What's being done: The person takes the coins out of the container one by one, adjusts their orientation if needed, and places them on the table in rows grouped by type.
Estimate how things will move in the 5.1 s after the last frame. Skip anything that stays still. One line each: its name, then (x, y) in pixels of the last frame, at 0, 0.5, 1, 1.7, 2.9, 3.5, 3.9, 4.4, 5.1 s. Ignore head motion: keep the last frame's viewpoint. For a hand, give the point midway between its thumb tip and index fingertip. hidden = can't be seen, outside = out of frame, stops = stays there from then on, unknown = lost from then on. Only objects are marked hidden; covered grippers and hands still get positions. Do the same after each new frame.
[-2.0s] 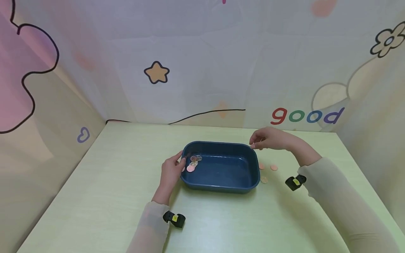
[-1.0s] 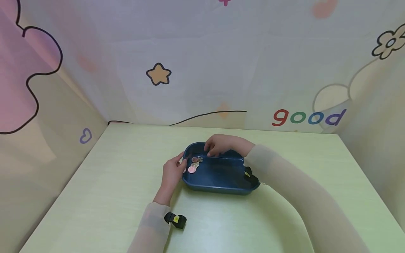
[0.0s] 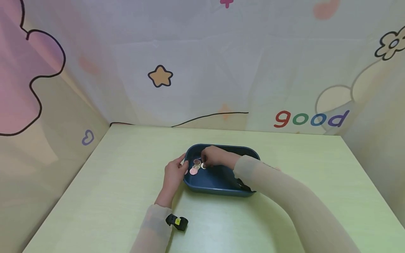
pale gold coin: (204, 165) (205, 166) (211, 159) (243, 162) (276, 179) (281, 183) stops
right hand: (206, 162) (209, 161) (214, 154) (243, 157) (274, 173) (280, 176) stops

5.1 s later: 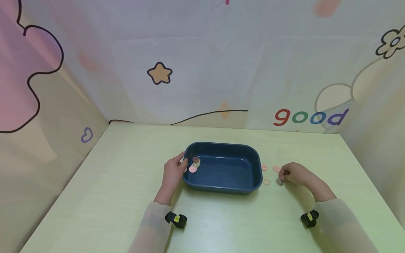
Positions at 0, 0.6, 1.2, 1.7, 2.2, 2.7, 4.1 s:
right hand: (278, 175) (278, 175) (278, 167) (264, 150) (235, 146) (212, 149) (200, 160)

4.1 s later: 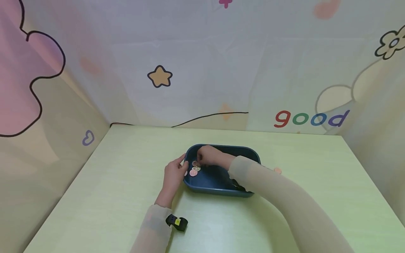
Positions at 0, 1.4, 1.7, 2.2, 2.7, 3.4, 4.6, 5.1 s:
copper coin: (196, 163) (204, 160) (213, 157) (233, 157) (258, 159) (285, 166) (294, 171) (294, 172)
right hand: (200, 162) (207, 154) (216, 153) (234, 152) (258, 155) (284, 163) (292, 167) (292, 166)

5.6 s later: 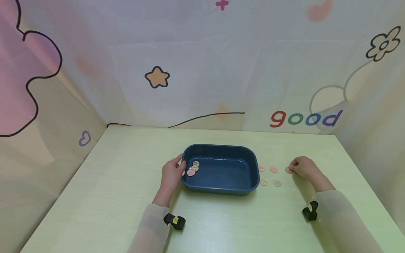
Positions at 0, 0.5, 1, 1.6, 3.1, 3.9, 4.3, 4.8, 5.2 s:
pale gold coin: (195, 168) (195, 168) (195, 168) (195, 168) (195, 167) (198, 168) (202, 160) (223, 160) (239, 163)
right hand: (288, 165) (279, 153) (247, 141) (215, 149) (198, 165) (201, 162) (205, 155) (224, 155) (240, 158)

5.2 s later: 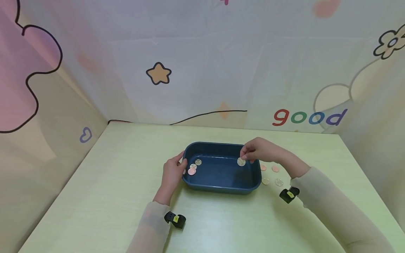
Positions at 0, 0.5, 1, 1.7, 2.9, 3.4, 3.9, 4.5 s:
pale gold coin: (241, 162) (260, 164) (279, 168) (292, 180) (296, 182) (295, 182) (295, 182) hidden
right hand: (242, 157) (259, 160) (277, 164) (291, 173) (293, 175) (295, 169) (280, 148) (243, 140)

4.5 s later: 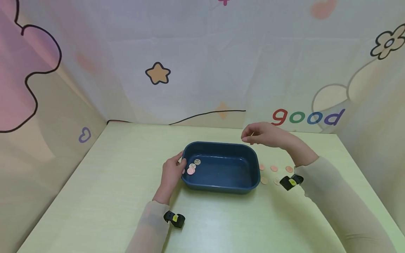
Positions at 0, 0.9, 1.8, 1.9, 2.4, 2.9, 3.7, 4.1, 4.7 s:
gold coin: (197, 162) (197, 162) (197, 162) (197, 162) (197, 163) (201, 166) (217, 154) (234, 156) (252, 161)
right hand: (242, 140) (205, 152) (200, 160) (200, 160) (198, 160) (203, 161) (219, 151) (234, 152) (251, 157)

